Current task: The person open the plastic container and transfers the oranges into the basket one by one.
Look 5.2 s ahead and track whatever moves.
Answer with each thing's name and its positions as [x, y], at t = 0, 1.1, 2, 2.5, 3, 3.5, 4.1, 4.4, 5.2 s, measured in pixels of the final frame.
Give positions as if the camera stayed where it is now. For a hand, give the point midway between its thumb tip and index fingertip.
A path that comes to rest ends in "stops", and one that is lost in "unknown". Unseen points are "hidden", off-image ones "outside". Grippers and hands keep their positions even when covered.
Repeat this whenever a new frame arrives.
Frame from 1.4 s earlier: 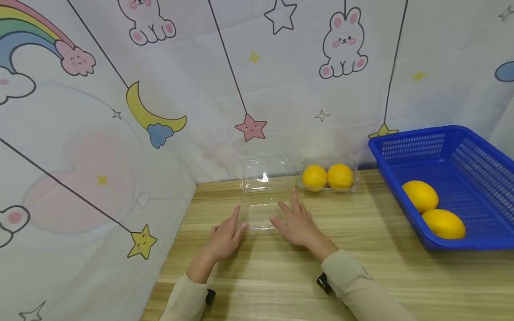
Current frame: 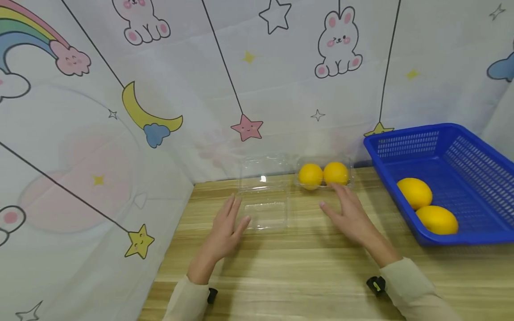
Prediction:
clear plastic clamshell container: [324, 175] [325, 175] [331, 197] [334, 208] [339, 214] stops
orange: [311, 176] [311, 176] [317, 199] [324, 210] [329, 218] [325, 220] stops
orange: [336, 175] [336, 175] [342, 197] [348, 207] [353, 212] stops
left hand: [241, 206] [303, 191] [311, 202] [319, 215] [321, 223] [309, 221] [308, 246] [306, 240] [305, 234]
right hand: [320, 192] [324, 178] [334, 202] [340, 215] [344, 224] [341, 224] [336, 237] [330, 237] [324, 235]

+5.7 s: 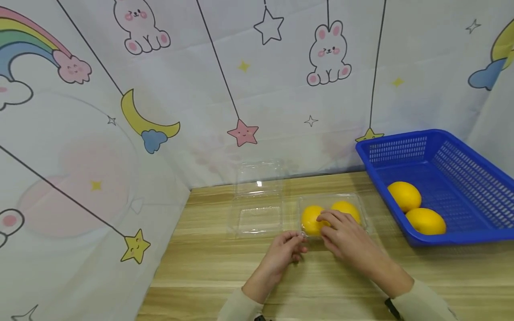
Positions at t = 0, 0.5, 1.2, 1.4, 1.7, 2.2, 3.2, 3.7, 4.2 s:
left hand: [300, 236] [301, 237] [298, 239] [305, 233] [326, 236] [333, 227] [335, 224] [341, 229] [338, 219]
right hand: [317, 237] [317, 236] [326, 232] [332, 226] [341, 225] [358, 226] [361, 233] stops

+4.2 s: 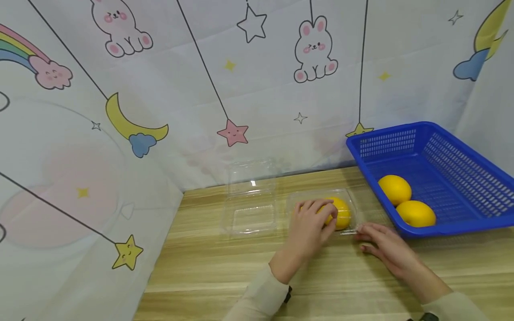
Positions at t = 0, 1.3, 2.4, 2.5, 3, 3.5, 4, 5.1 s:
left hand: [329, 216] [294, 187] [291, 224] [298, 234] [302, 244] [300, 250] stops
right hand: [349, 227] [346, 223] [346, 222] [346, 223] [348, 226] [328, 227] [305, 216] [292, 211]

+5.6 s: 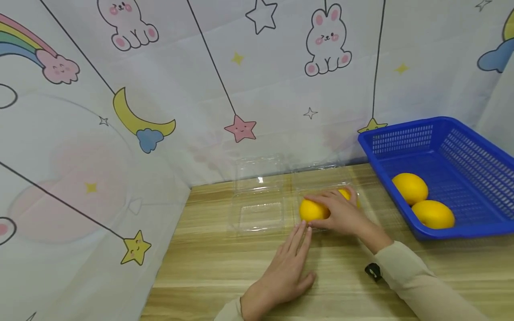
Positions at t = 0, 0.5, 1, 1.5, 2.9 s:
orange: [314, 210] [314, 208] [316, 199] [332, 195] [439, 188]
right hand: [301, 208] [303, 206] [306, 197] [320, 194] [426, 182]

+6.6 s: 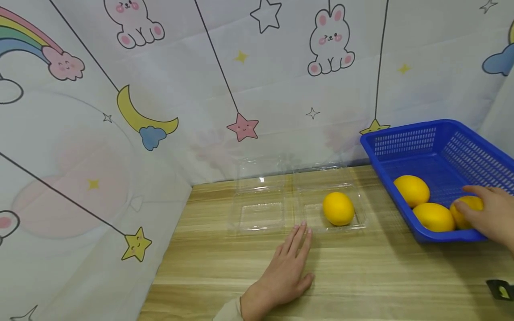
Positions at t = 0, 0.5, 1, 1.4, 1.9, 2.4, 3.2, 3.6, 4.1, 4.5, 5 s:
orange: [339, 209] [339, 209] [339, 209] [339, 209] [338, 208] [336, 207] [335, 207] [334, 207] [334, 207] [333, 201] [342, 192]

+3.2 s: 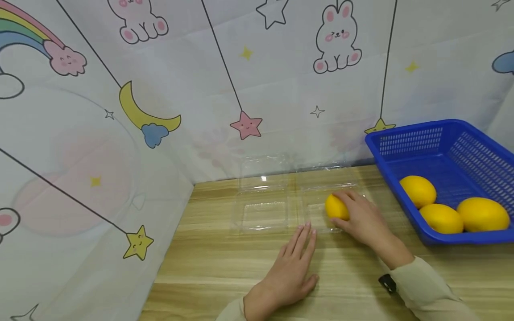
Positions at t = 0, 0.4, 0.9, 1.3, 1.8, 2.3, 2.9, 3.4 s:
orange: [340, 207] [339, 207] [339, 207] [337, 202] [348, 192] [391, 170] [441, 165] hidden
right hand: [326, 205] [325, 206] [325, 204] [325, 200] [336, 191] [381, 169] [428, 158] unknown

